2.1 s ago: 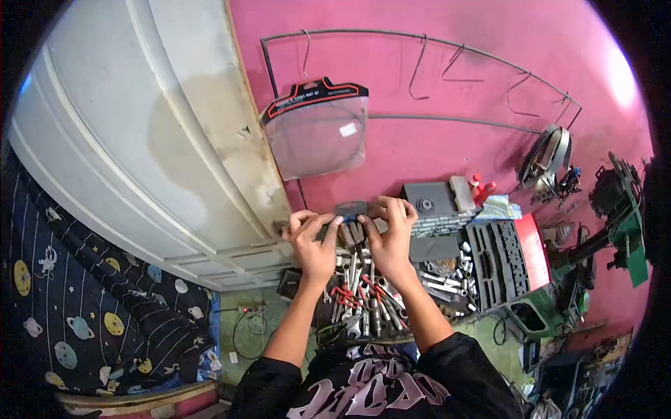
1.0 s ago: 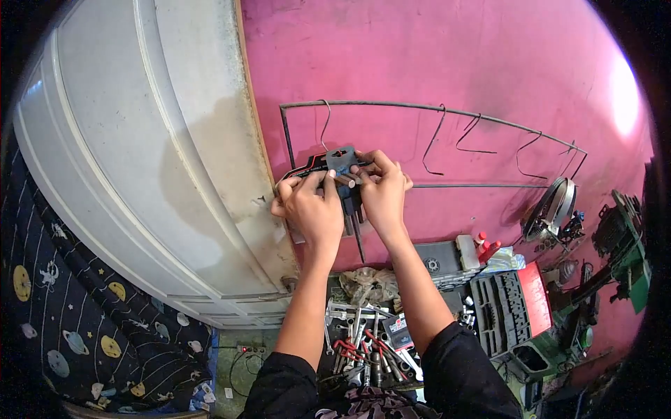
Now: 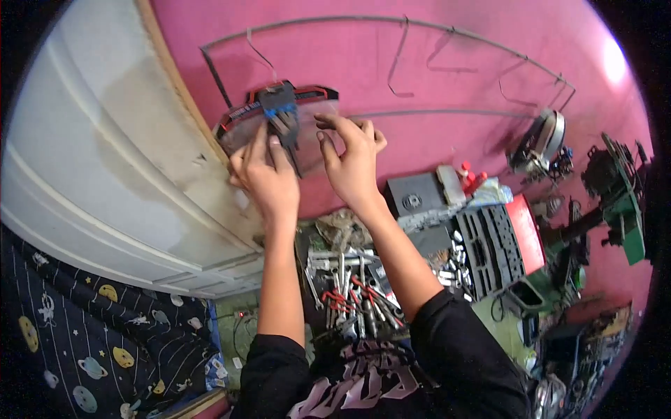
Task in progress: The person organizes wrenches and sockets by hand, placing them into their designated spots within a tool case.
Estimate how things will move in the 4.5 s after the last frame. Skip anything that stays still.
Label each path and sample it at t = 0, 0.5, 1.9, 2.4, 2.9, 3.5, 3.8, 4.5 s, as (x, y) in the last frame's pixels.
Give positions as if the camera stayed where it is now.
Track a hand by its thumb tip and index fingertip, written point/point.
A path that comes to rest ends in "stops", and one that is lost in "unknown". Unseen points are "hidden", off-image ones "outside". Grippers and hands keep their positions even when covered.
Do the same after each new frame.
Moto 1 Racing blister package: (386, 278) (386, 278) (383, 254) (323, 189) (274, 124) (274, 123) (276, 127) (275, 134)
left hand: (274, 141)/(266, 123) (340, 274)/(335, 266) (381, 282)/(365, 255) (335, 234)/(312, 201) (291, 172)/(253, 134) (287, 165)/(247, 132) (291, 174)/(251, 137) (300, 194)/(247, 161)
right hand: (326, 137)/(322, 117) (410, 268)/(409, 263) (397, 266)/(404, 250) (351, 213)/(363, 185) (307, 148)/(314, 123) (299, 143)/(307, 121) (315, 150)/(322, 122) (352, 214)/(365, 179)

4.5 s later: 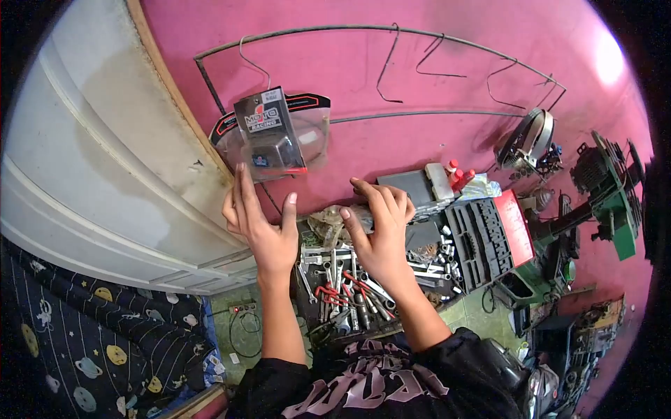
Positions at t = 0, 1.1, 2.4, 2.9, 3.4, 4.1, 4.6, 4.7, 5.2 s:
red L-shaped hex key: hidden hidden (335, 300) (335, 300) (335, 300) (338, 299) (340, 299) (343, 299) (379, 292)
left hand: (294, 196)/(243, 166) (326, 324)/(316, 305) (373, 336)/(366, 325) (362, 321)/(358, 313) (333, 318)/(329, 313) (327, 304)/(322, 299) (345, 302)/(339, 297) (347, 301)/(341, 295) (372, 301)/(369, 294)
right hand: (343, 214)/(356, 182) (418, 316)/(423, 311) (418, 305)/(416, 299) (396, 318)/(395, 314) (375, 311)/(369, 304) (330, 298)/(328, 294) (349, 297)/(347, 294) (351, 297)/(348, 293) (390, 289)/(387, 286)

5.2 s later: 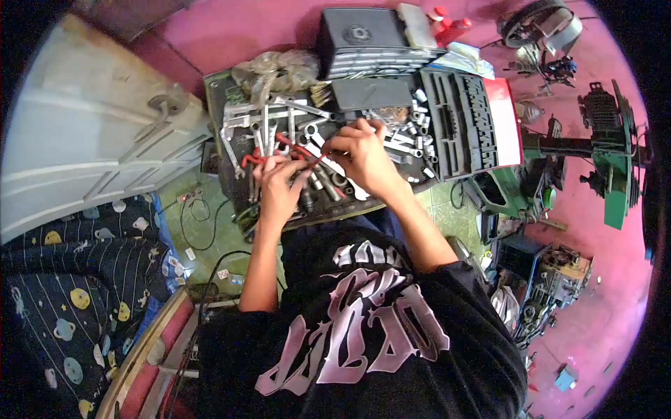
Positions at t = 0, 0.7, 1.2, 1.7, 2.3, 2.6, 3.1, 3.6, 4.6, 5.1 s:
red L-shaped hex key: (318, 161) (467, 144) (480, 112) (472, 90) stops
left hand: (309, 174)/(305, 163) (464, 147)/(462, 141) (471, 116)/(472, 112) (465, 90)/(465, 88) (461, 83)/(459, 83) (460, 91)/(460, 86) (463, 96)/(463, 84) (465, 118)/(468, 102) (324, 176)/(320, 167) (256, 192)/(252, 184)
right hand: (334, 157)/(329, 151) (478, 150)/(479, 141) (489, 117)/(490, 113) (482, 95)/(481, 90) (483, 91)/(482, 86) (482, 94)/(481, 91) (483, 97)/(480, 91) (487, 116)/(491, 105) (411, 142)/(409, 131) (335, 173)/(329, 165)

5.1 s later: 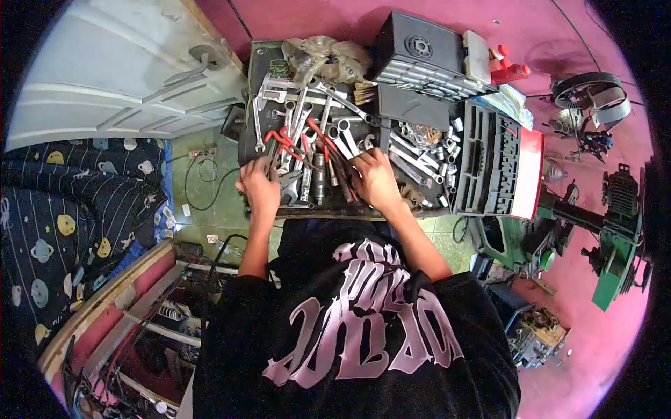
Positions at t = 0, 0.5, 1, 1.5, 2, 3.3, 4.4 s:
red L-shaped hex key: (292, 153) (290, 150) (288, 148) (287, 145) (351, 150) (512, 161) (508, 147)
left hand: (272, 170)/(270, 161) (292, 171)/(284, 169) (304, 161)/(294, 155) (299, 167)/(291, 161) (331, 168)/(326, 163) (502, 162)/(504, 158) (497, 156)/(499, 148)
right hand: (356, 175)/(353, 165) (295, 158)/(286, 150) (287, 153)/(289, 149) (297, 145)/(290, 139) (371, 148)/(371, 134) (518, 165)/(520, 161) (514, 162)/(517, 155)

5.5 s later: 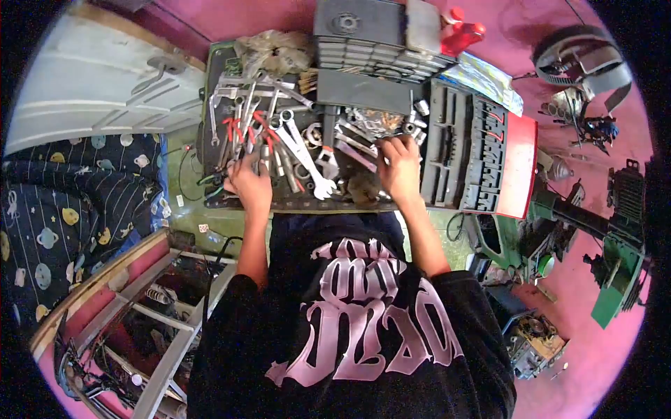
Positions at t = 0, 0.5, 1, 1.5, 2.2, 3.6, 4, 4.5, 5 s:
red L-shaped hex key: (240, 134) (240, 134) (238, 135) (264, 136) (431, 177) (490, 156) stops
left hand: (262, 163)/(257, 157) (250, 156)/(240, 154) (250, 158)/(244, 155) (258, 148)/(259, 138) (408, 183)/(414, 178) (476, 154)/(479, 148) (475, 160)/(481, 151) stops
right hand: (383, 156)/(379, 143) (252, 148)/(247, 142) (242, 140)/(244, 136) (275, 129)/(271, 122) (441, 184)/(447, 174) (501, 164)/(501, 159) (498, 167)/(498, 162) (495, 171)/(498, 162) (493, 173)/(497, 161)

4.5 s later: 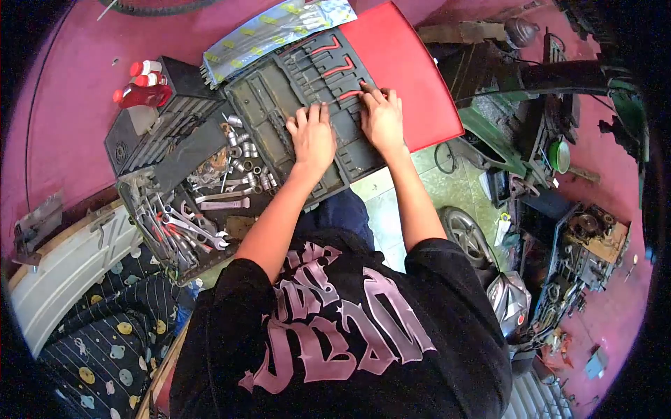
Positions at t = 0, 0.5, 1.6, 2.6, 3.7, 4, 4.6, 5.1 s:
red L-shaped hex key: (157, 232) (157, 232) (157, 232) (157, 232) (157, 232) (160, 235) (159, 242) (166, 243)
left hand: (326, 126)/(323, 103) (329, 122)/(324, 107) (213, 228)/(206, 215) (165, 236)/(162, 235) (160, 247)/(156, 246) (167, 246)/(165, 249) (160, 254)/(158, 253) (163, 259)/(162, 255)
right hand: (366, 108)/(362, 95) (365, 113)/(360, 95) (266, 170)/(253, 157) (158, 228)/(155, 224) (155, 227)/(155, 224) (158, 236)/(159, 233) (153, 239)/(153, 236) (166, 241)/(161, 237)

